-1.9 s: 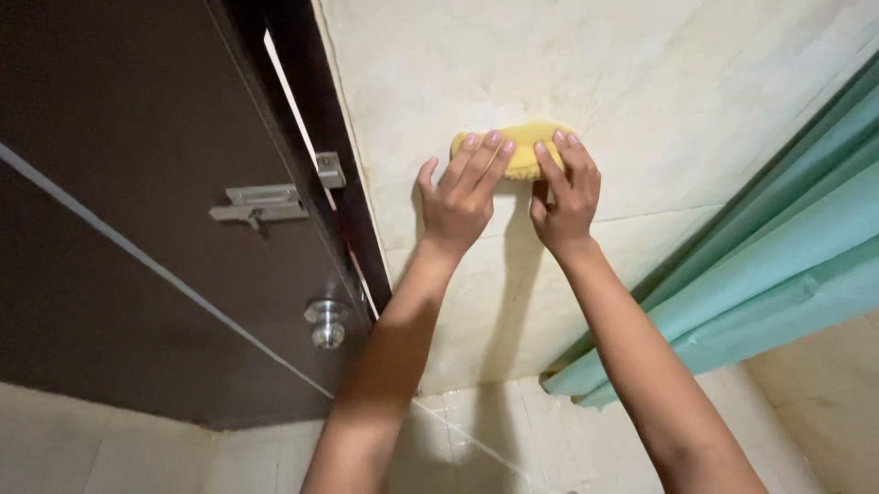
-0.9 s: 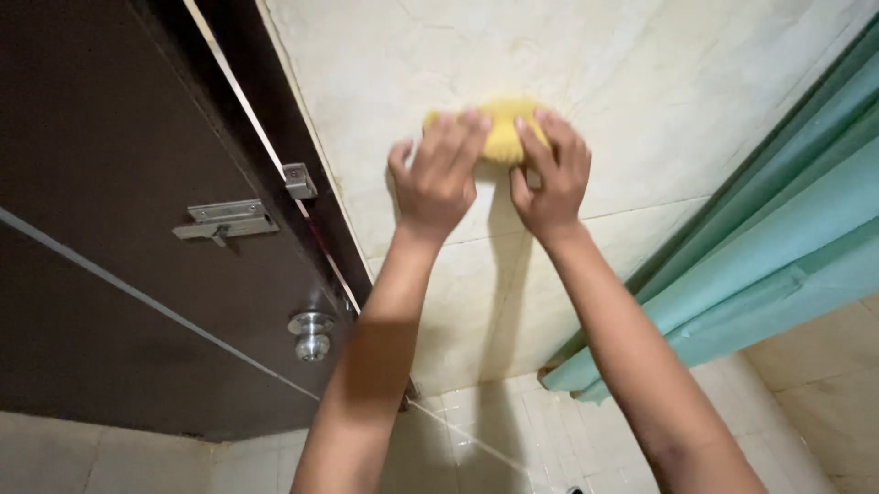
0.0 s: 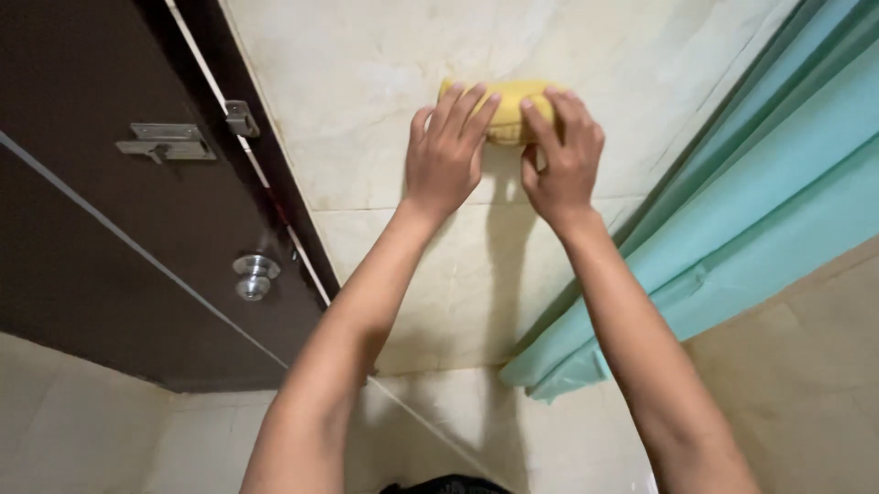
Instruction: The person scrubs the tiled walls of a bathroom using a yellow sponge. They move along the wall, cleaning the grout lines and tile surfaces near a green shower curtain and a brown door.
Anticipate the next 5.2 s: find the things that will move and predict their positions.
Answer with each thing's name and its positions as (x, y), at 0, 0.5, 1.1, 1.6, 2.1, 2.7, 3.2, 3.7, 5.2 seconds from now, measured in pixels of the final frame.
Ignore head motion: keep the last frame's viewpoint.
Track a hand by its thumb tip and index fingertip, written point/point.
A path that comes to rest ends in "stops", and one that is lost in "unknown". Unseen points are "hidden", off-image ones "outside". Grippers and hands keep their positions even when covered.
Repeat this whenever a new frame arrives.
yellow sponge: (505, 110) (521, 82) (509, 123) (503, 138) (496, 136) (496, 137) (496, 138) (499, 124) (521, 146)
left hand: (476, 138)/(495, 95) (500, 113)/(516, 61) (510, 146)/(504, 112) (497, 161)/(499, 128) (466, 159)/(484, 121) (466, 157)/(487, 125) (461, 164)/(483, 125) (457, 151)/(477, 117) (478, 165)/(513, 129)
right hand: (536, 147)/(526, 102) (534, 119)/(543, 69) (524, 141)/(527, 119) (516, 157)/(522, 132) (536, 162)/(521, 135) (551, 149)/(528, 136) (538, 153)/(523, 132) (547, 152)/(531, 115) (540, 176)/(544, 126)

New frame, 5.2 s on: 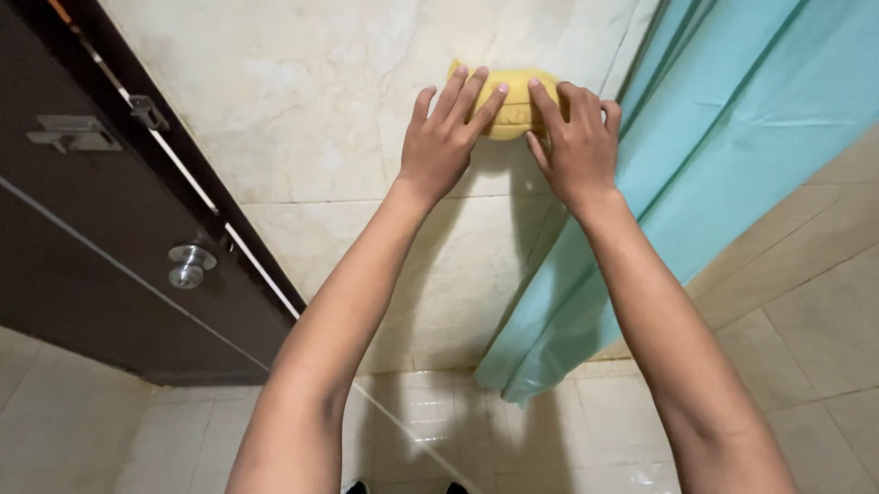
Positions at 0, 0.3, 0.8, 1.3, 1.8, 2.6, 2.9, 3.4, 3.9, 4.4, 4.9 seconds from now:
yellow sponge: (511, 103) (509, 85) (502, 104) (504, 94) (501, 119) (424, 188) (416, 183) (422, 124) (431, 201) (453, 7) (458, 137)
left hand: (466, 123)/(501, 83) (492, 124)/(500, 75) (480, 121)/(496, 99) (481, 116)/(501, 85) (473, 132)/(489, 112) (404, 203)/(413, 182) (397, 196)/(408, 176) (401, 136)/(408, 117) (415, 212)/(424, 195) (437, 42)/outside (440, 147)/(454, 126)
right hand: (530, 138)/(535, 82) (532, 112)/(527, 75) (524, 132)/(517, 104) (524, 129)/(528, 89) (524, 142)/(513, 116) (439, 204)/(432, 184) (436, 200)/(426, 180) (452, 147)/(432, 119) (451, 217)/(439, 194) (495, 44)/outside (482, 150)/(469, 127)

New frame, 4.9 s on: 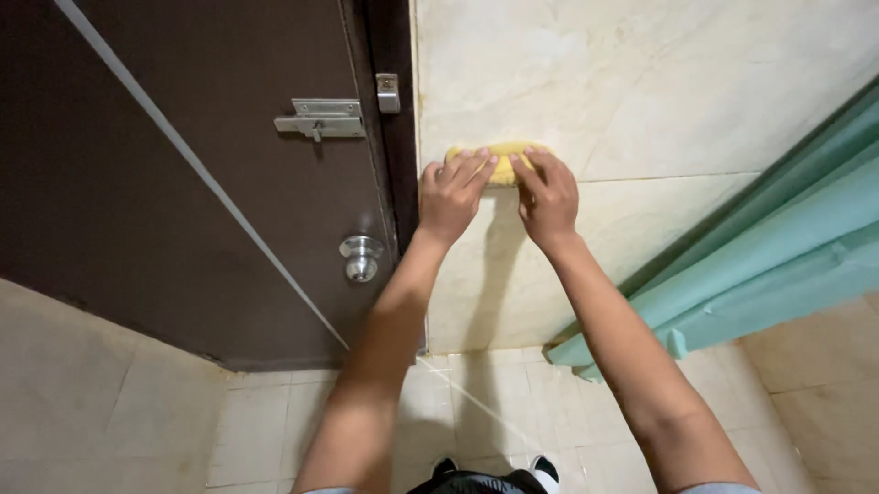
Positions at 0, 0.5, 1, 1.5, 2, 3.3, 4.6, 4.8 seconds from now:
yellow sponge: (500, 162) (536, 31) (529, 126) (497, 223) (460, 300) (448, 127) outside outside
left hand: (480, 172)/(496, 152) (510, 45)/(517, 16) (497, 140)/(518, 118) (474, 242)/(487, 221) (443, 312)/(451, 298) (424, 143)/(431, 112) outside outside
right hand: (524, 173)/(513, 152) (571, 50)/(564, 23) (560, 152)/(548, 120) (520, 245)/(511, 220) (486, 316)/(474, 295) (485, 152)/(469, 114) outside outside

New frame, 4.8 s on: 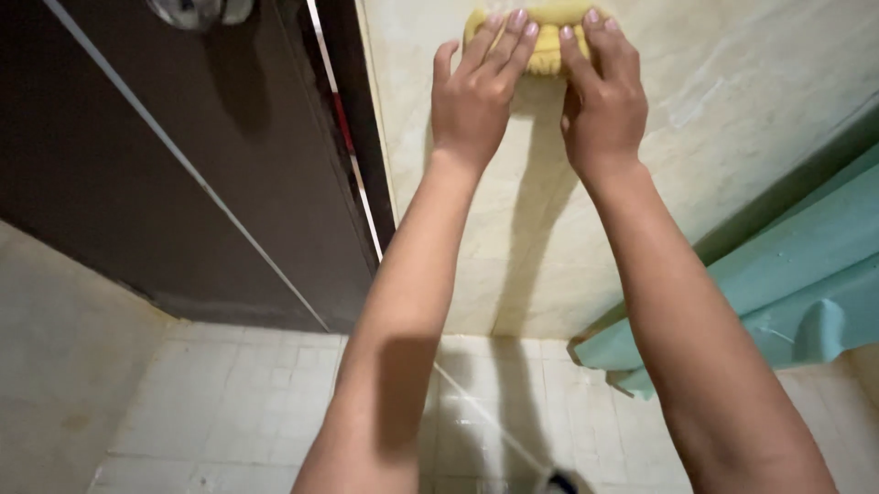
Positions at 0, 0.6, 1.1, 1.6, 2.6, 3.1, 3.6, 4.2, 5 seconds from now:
yellow sponge: (541, 38) (537, 51) (540, 61) (518, 94) (447, 240) (456, 160) (469, 170) (555, 134) (546, 161)
left hand: (498, 62)/(530, 18) (506, 73)/(528, 34) (499, 85)/(525, 45) (483, 116)/(506, 85) (433, 250)/(436, 231) (433, 183)/(443, 155) (449, 194)/(457, 166) (520, 147)/(549, 124) (523, 173)/(543, 153)
right hand: (579, 69)/(561, 28) (574, 93)/(558, 50) (580, 103)/(558, 58) (555, 127)/(537, 97) (474, 255)/(461, 235) (485, 190)/(472, 162) (498, 202)/(486, 174) (581, 176)/(576, 141) (547, 195)/(568, 163)

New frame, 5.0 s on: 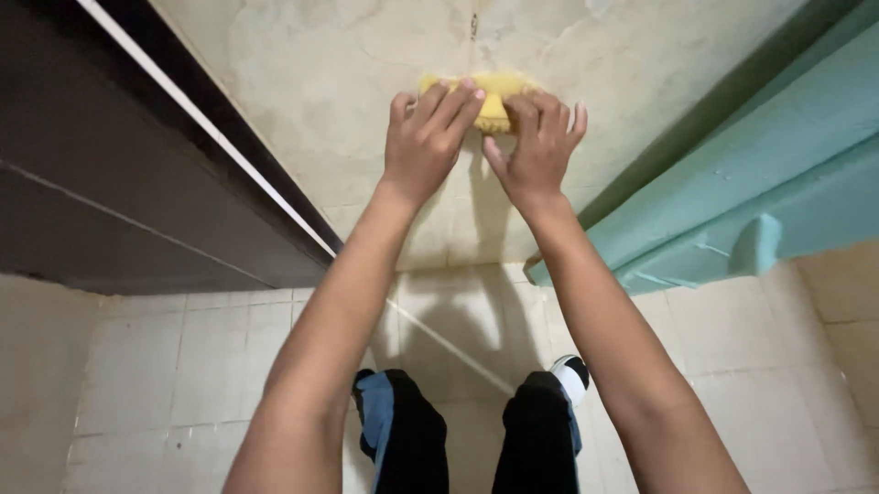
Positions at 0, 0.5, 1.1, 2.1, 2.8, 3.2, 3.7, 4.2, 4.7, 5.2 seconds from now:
yellow sponge: (486, 102) (587, 98) (547, 182) (679, 44) (595, 80) (540, 150) (534, 160) (546, 141) (575, 137) (568, 179)
left hand: (463, 121)/(480, 93) (468, 138)/(471, 98) (480, 121)/(493, 77) (459, 124)/(469, 78) (453, 119)/(461, 73) (454, 127)/(460, 84) (453, 126)/(463, 83) (457, 129)/(469, 87) stops
right hand: (496, 140)/(511, 100) (595, 139)/(604, 89) (551, 200)/(545, 172) (671, 98)/(708, 31) (591, 123)/(601, 69) (553, 171)/(546, 135) (533, 184)/(525, 150) (546, 169)/(541, 133) (585, 166)/(580, 129) (570, 201)/(567, 162)

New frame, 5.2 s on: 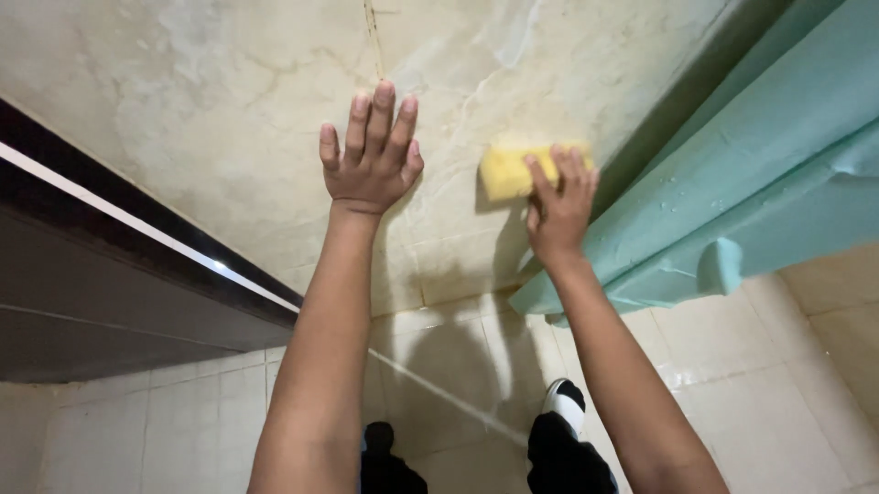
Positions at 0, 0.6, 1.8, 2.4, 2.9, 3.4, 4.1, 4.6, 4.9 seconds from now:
yellow sponge: (534, 170) (523, 130) (535, 60) (527, 81) (524, 154) (532, 172) (476, 188) (476, 108) (467, 122)
left hand: (408, 138)/(410, 89) (410, 131)/(415, 84) (402, 128)/(405, 81) (391, 127)/(389, 80) (377, 113)/(373, 61) (384, 126)/(384, 76) (386, 130)/(386, 84) (388, 133)/(387, 86) (384, 126)/(383, 80)
right hand: (539, 193)/(532, 153) (532, 159)/(518, 119) (536, 115)/(543, 59) (541, 121)/(532, 75) (532, 176)/(521, 136) (536, 198)/(526, 160) (490, 201)/(462, 183) (491, 143)/(469, 107) (490, 131)/(465, 104)

